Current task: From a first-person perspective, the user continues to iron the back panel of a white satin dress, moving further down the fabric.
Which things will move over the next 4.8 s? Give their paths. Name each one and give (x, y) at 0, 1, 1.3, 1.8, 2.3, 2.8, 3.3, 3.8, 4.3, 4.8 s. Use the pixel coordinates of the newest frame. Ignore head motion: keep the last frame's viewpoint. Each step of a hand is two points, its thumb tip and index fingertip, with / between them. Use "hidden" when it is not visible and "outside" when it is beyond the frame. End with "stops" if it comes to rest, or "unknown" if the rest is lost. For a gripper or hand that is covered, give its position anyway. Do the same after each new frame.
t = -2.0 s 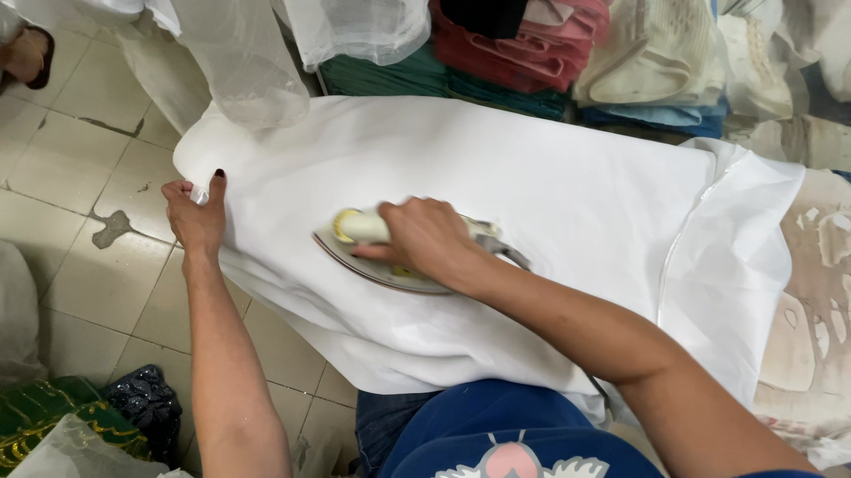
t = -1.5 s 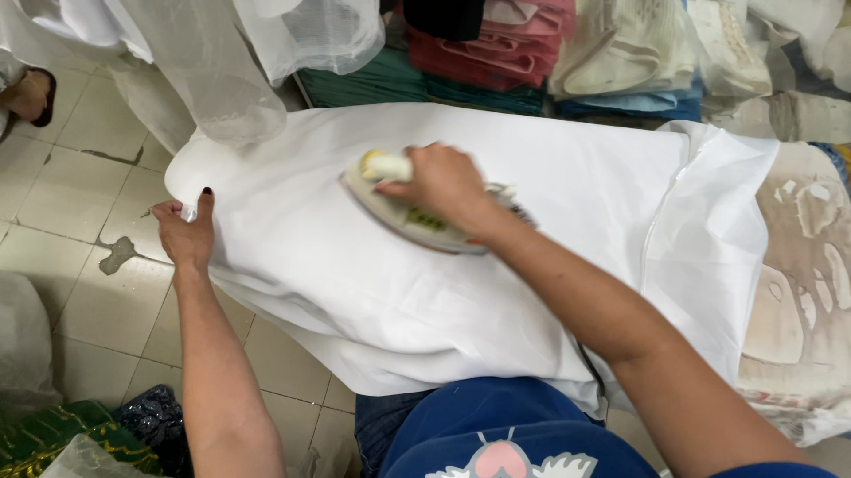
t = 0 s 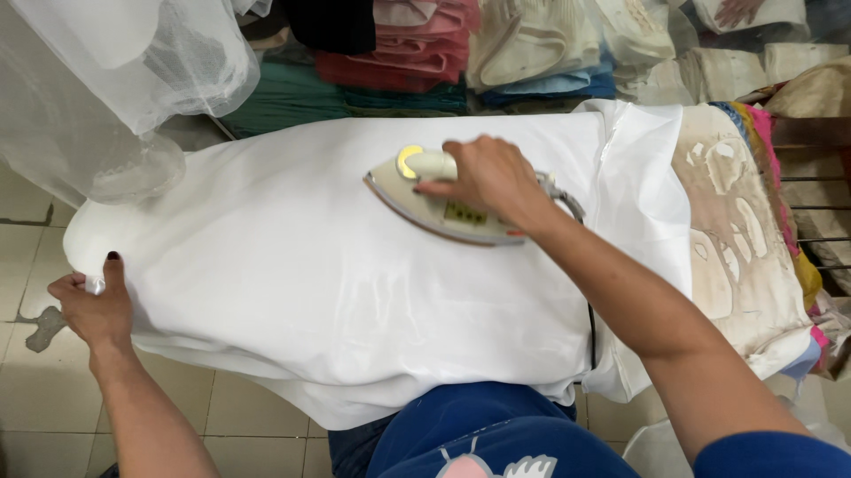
cream electric iron: (455, 199) (494, 221) (527, 316) (465, 234) (529, 325) (450, 201) (358, 240) (440, 271) (377, 184) (243, 265)
white satin dress: (392, 263) (392, 263) (390, 259) (387, 262) (387, 259) (389, 263) (410, 280) (399, 261) (411, 267) (429, 253)
left hand: (113, 259)/(84, 286) (114, 260)/(85, 287) (115, 261)/(85, 287) (111, 257)/(80, 284) (111, 258)/(80, 285) (110, 259)/(80, 285) (111, 259)/(82, 286) (114, 260)/(86, 288) (83, 259)/(80, 282) (44, 276)/(84, 278)
right hand: (417, 198)/(463, 185) (464, 215)/(504, 200) (508, 336)/(542, 304) (432, 229)/(478, 214) (513, 343)/(544, 309) (419, 191)/(463, 174) (319, 253)/(354, 220) (407, 285)/(439, 254) (335, 180)/(376, 158) (171, 293)/(206, 244)

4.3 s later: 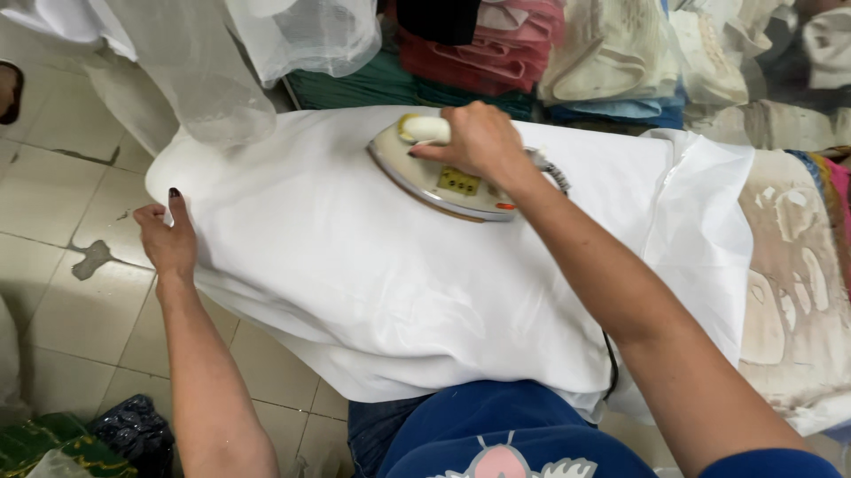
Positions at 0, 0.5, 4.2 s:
cream electric iron: (449, 171) (314, 223) outside
white satin dress: (459, 259) (479, 249) (487, 254)
left hand: (174, 192)/(164, 213) (141, 200)/(169, 210) (254, 205)/(233, 147)
right hand: (414, 160)/(454, 146) (253, 234)/(287, 197) (763, 470)/(757, 463)

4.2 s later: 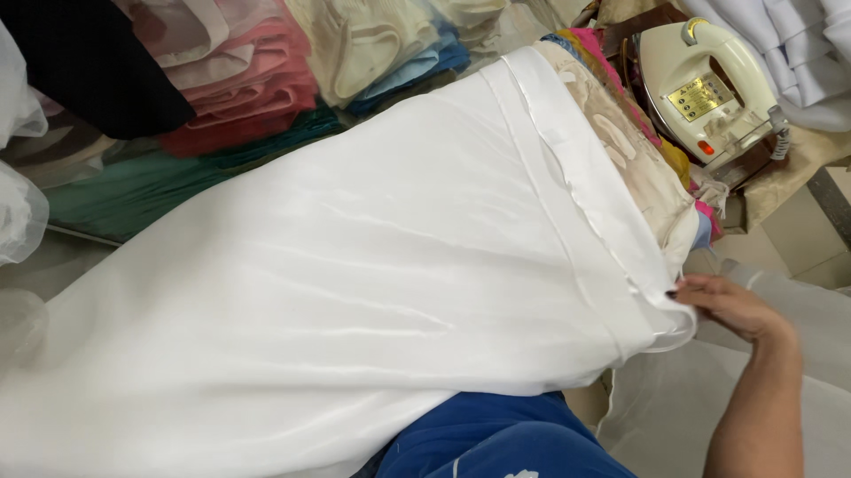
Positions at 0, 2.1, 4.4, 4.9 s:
white satin dress: (359, 285) (369, 277) (380, 271) (376, 270)
right hand: (680, 305)/(675, 302) (556, 101)/(575, 72) (659, 294)/(645, 293) (654, 332)/(643, 333)

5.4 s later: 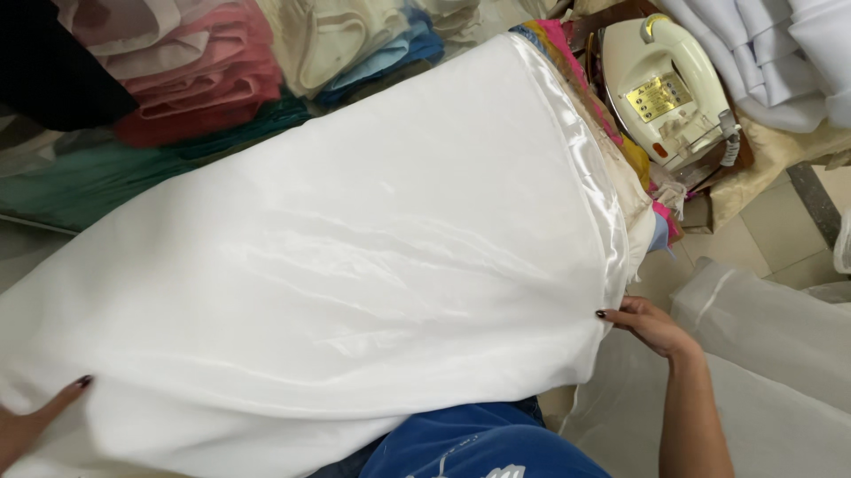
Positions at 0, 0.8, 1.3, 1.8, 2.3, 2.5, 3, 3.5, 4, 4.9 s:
cream electric iron: (664, 93) (664, 93) (662, 101) (693, 109) (521, 205) (477, 143) (464, 223) (450, 208) (339, 171) (341, 170)
white satin dress: (346, 272) (327, 275) stops
left hand: (94, 393)/(37, 385) (155, 391)/(61, 353) (164, 394)/(69, 353) stops
right hand: (602, 322)/(592, 320) (485, 231)/(489, 190) (667, 78)/(709, 63) (696, 76)/(722, 91) (504, 189)/(549, 186) (457, 119)/(497, 121) (444, 222)/(489, 216) (429, 204)/(471, 199) (306, 179)/(342, 158) (305, 170)/(354, 150)

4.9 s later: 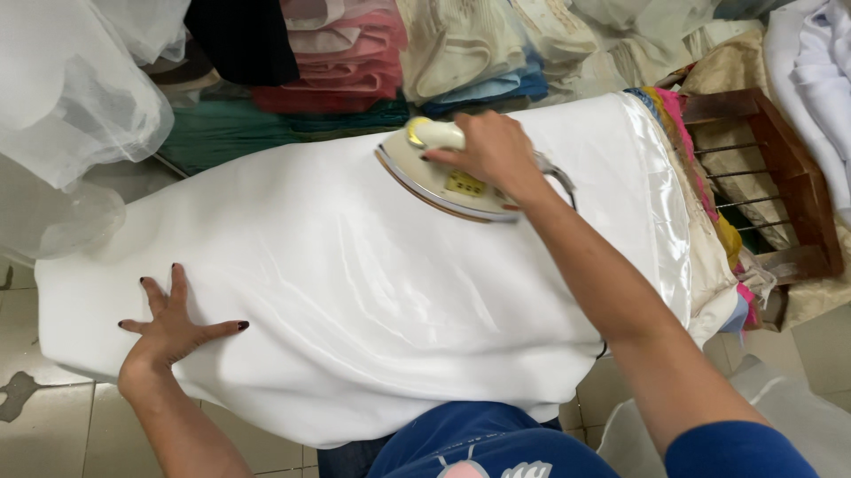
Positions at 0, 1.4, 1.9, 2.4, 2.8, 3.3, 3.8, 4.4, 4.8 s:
cream electric iron: (452, 173) (453, 164) (420, 315) (514, 176) (432, 193) (428, 202) (432, 240) (372, 187) (283, 248)
left hand: (244, 328)/(170, 274) (243, 328)/(171, 274) (245, 324)/(174, 273) (250, 327)/(174, 274) (248, 327)/(173, 275) (250, 326)/(174, 274) (250, 327)/(173, 275) (248, 329)/(173, 277) (144, 330)/(95, 310)
right hand: (423, 165)/(471, 158) (424, 151)/(465, 146) (393, 344)/(432, 310) (490, 159)/(534, 159) (396, 192)/(436, 176) (393, 200)/(433, 183) (401, 245)/(438, 225) (332, 186)/(377, 170) (234, 270)/(266, 242)

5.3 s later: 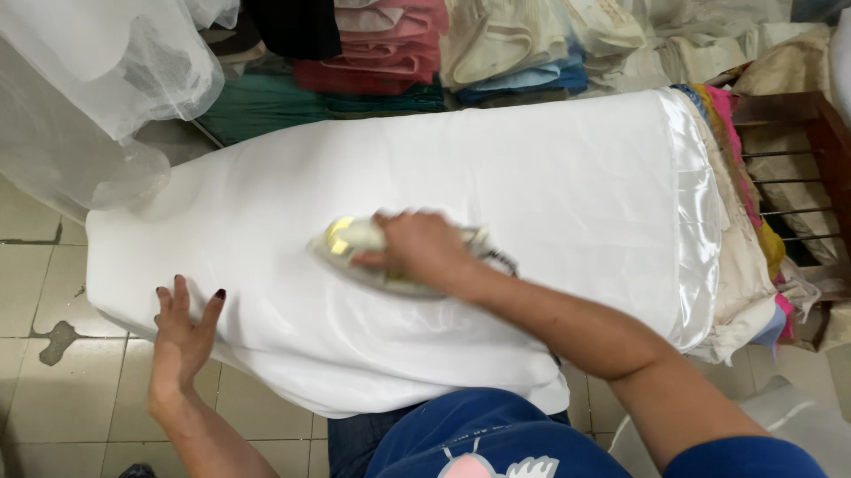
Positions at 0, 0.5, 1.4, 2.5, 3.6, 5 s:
cream electric iron: (395, 259) (511, 232) (364, 253) (465, 209) (373, 178) (725, 276)
left hand: (218, 301)/(176, 285) (277, 309)/(242, 282) (239, 328)/(203, 298) (240, 344)/(233, 320) (243, 347)/(252, 332) (287, 303)/(268, 270)
right hand: (354, 268)/(385, 240) (488, 230)/(526, 221) (325, 271)/(362, 237) (438, 209)/(480, 193) (334, 179)/(369, 157) (719, 240)/(776, 276)

